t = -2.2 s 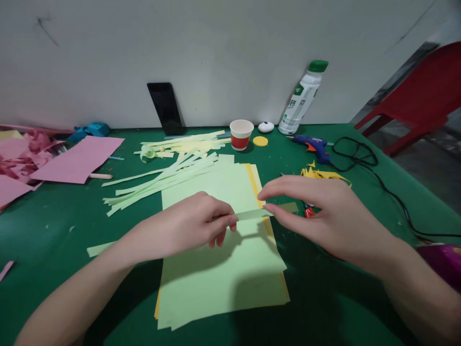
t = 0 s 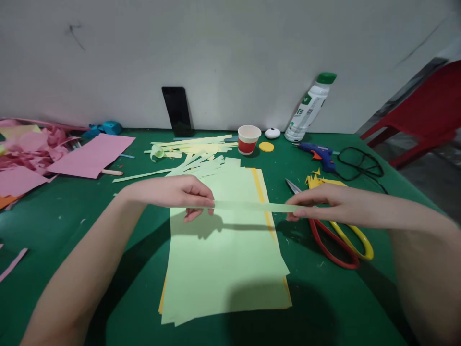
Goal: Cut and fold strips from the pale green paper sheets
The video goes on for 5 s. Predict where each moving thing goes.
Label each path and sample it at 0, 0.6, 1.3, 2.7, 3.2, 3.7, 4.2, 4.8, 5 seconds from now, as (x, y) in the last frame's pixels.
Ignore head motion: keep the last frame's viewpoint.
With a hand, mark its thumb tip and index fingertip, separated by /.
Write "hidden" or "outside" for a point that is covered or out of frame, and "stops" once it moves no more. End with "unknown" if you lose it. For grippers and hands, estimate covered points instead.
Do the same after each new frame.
folded pale green paper strip: (234, 206) (251, 203) (245, 197) (248, 173) (275, 195) (319, 194) (322, 162) (296, 192) (285, 199)
left hand: (217, 206)/(199, 223) (236, 201)/(226, 220) (229, 194)/(222, 201) (229, 161)/(219, 192) (250, 197)/(251, 216) (256, 201)/(254, 225) (240, 184)/(239, 209) (241, 181)/(257, 189) (279, 229)/(281, 227)
right hand: (294, 200)/(292, 223) (289, 206)/(275, 211) (285, 207)/(295, 228) (309, 183)/(303, 183) (255, 209)/(254, 203) (272, 202)/(285, 222) (360, 149)/(377, 169) (289, 193)/(293, 201) (269, 211)/(275, 214)

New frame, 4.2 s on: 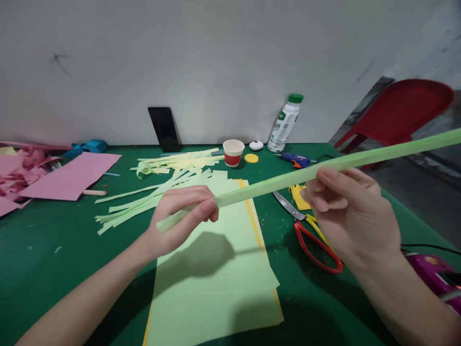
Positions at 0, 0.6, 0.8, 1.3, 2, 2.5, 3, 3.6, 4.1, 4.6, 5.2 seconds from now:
folded pale green paper strip: (285, 181) (268, 208) (260, 214) (248, 226) (250, 225) (244, 221) (246, 223) (244, 228) (245, 227) (248, 223) (251, 222)
left hand: (217, 203)/(218, 227) (220, 199)/(235, 205) (254, 244)/(258, 242) (248, 236)/(252, 251) (248, 238)/(250, 256) (247, 230)/(245, 243) (248, 230)/(251, 245) (249, 239)/(246, 259) (249, 234)/(251, 250) (247, 235)/(255, 249) (249, 237)/(257, 256)
right hand: (314, 168)/(329, 184) (262, 209)/(266, 216) (247, 226)/(252, 229) (249, 222)/(254, 229) (269, 206)/(277, 218) (333, 146)/(325, 154) (253, 225)/(249, 227) (260, 218)/(261, 222) (248, 231)/(240, 233) (269, 207)/(269, 210) (247, 235)/(240, 237)

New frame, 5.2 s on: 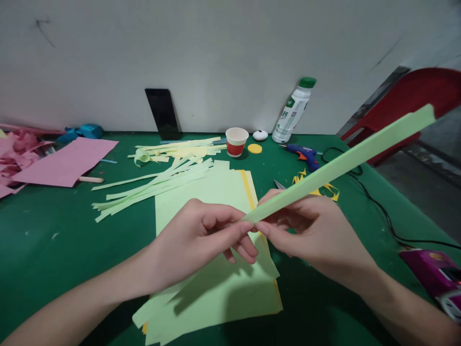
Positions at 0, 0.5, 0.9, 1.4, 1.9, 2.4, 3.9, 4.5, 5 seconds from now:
folded pale green paper strip: (258, 213) (256, 218) (252, 219) (253, 216) (250, 215) (247, 218) (228, 188) (222, 187) (207, 174)
left hand: (256, 229)/(264, 250) (257, 235)/(261, 264) (254, 230)/(262, 254) (256, 229)/(261, 258) (256, 230)/(260, 256) (254, 230)/(258, 253) (240, 197)/(231, 207) (233, 189)/(222, 207) (218, 173)/(205, 192)
right hand: (254, 227)/(246, 228) (275, 209)/(278, 214) (256, 226)/(253, 223) (272, 204)/(271, 205) (318, 168)/(322, 170) (362, 141)/(365, 141) (233, 210)/(242, 221) (225, 211)/(229, 225) (223, 235)/(236, 249)

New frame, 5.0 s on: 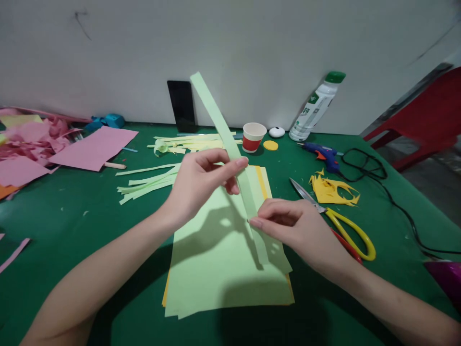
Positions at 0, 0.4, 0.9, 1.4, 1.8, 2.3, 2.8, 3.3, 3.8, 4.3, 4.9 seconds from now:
folded pale green paper strip: (236, 161) (227, 161) (204, 209) (202, 214) (198, 205) (201, 174) (197, 164) (192, 199) (190, 175) (200, 178) (200, 207)
left hand: (248, 161)/(234, 178) (224, 140)/(220, 154) (245, 211)/(248, 209) (249, 216)/(254, 217) (254, 216)/(252, 219) (227, 180)/(225, 181) (219, 166)/(216, 170) (238, 203)/(239, 200) (220, 178)/(220, 179) (227, 181)/(226, 183) (246, 211)/(250, 209)
right hand: (248, 222)/(259, 237) (271, 230)/(282, 244) (256, 206)/(255, 215) (260, 215)/(261, 221) (261, 218)/(261, 226) (282, 215)/(289, 224) (304, 192)/(303, 192) (246, 198)/(247, 206) (287, 200)/(288, 207) (302, 188)/(297, 192) (255, 207)/(251, 216)

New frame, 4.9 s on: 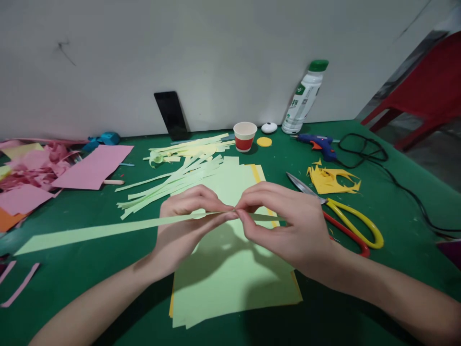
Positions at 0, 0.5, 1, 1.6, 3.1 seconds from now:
folded pale green paper strip: (186, 217) (175, 195) (166, 180) (213, 200) (247, 224)
left hand: (234, 215)/(236, 213) (212, 192)/(211, 191) (194, 176)/(191, 180) (238, 205)/(240, 205) (243, 223)/(242, 224)
right hand: (241, 210)/(238, 221) (280, 200)/(279, 207) (303, 188)/(304, 194) (262, 213)/(253, 214) (255, 224)/(258, 234)

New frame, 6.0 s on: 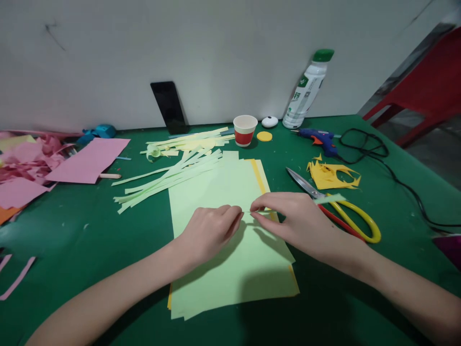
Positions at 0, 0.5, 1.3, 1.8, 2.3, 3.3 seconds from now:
folded pale green paper strip: (261, 212) (263, 220) (230, 209) (231, 205) (259, 212) (268, 207)
left hand: (237, 217)/(233, 224) (239, 223)/(236, 231) (223, 214)/(219, 222) (233, 207)/(232, 224) (246, 218)/(243, 243) (254, 224)/(259, 248)
right hand: (256, 213)/(251, 217) (254, 215)/(250, 219) (286, 176)/(282, 180) (277, 175)/(271, 173) (256, 223)/(247, 209) (249, 213)/(254, 226)

